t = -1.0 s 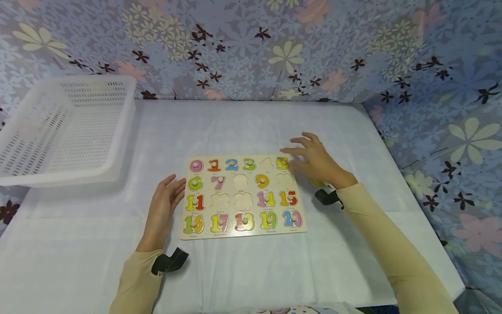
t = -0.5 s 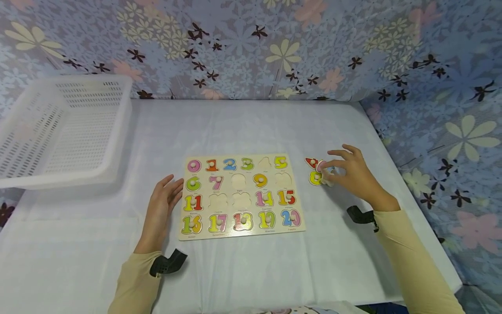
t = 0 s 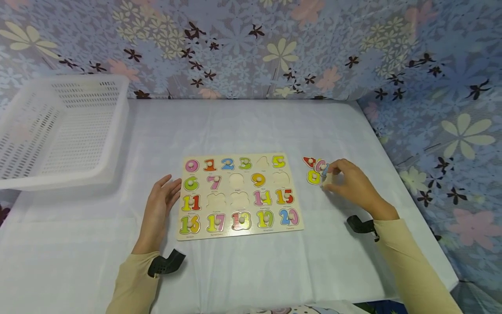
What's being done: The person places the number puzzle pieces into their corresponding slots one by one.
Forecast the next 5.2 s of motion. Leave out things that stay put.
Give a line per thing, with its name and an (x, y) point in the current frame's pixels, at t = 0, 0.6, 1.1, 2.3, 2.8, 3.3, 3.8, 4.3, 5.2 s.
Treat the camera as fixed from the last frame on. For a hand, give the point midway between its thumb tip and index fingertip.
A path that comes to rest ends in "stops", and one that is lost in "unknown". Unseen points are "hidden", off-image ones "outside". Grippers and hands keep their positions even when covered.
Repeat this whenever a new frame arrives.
green and blue number 12 piece: (325, 181) (337, 198) (338, 201) (219, 197) (214, 201) stops
yellow number 8 piece: (314, 177) (314, 177) (314, 177) (314, 177) (314, 177) (314, 177) (314, 177) (314, 177) (296, 173)
right hand: (331, 181) (342, 198) (342, 201) (228, 199) (223, 202) (232, 194) (309, 170) (320, 178) (301, 176)

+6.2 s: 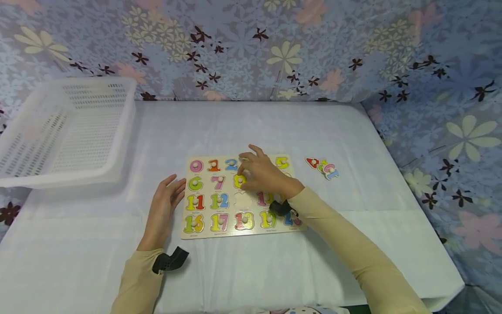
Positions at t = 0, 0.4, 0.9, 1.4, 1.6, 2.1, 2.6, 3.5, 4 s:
red number 4 piece: (312, 162) (312, 162) (313, 162) (306, 156) (281, 158) (264, 161) stops
blue and pink number 10 piece: (330, 171) (330, 171) (330, 171) (330, 171) (330, 171) (330, 171) (330, 171) (330, 171) (345, 170)
right hand: (246, 182) (273, 171) (317, 162) (309, 159) (287, 161) (270, 163) (272, 164) (339, 167) (343, 172)

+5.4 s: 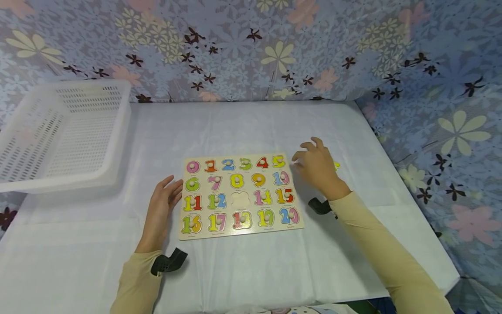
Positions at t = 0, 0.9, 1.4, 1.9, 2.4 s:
yellow and green number 13 piece: (336, 165) (333, 164) (325, 171) (322, 173) (257, 188)
right hand: (300, 164) (334, 163) (330, 169) (328, 174) (264, 189)

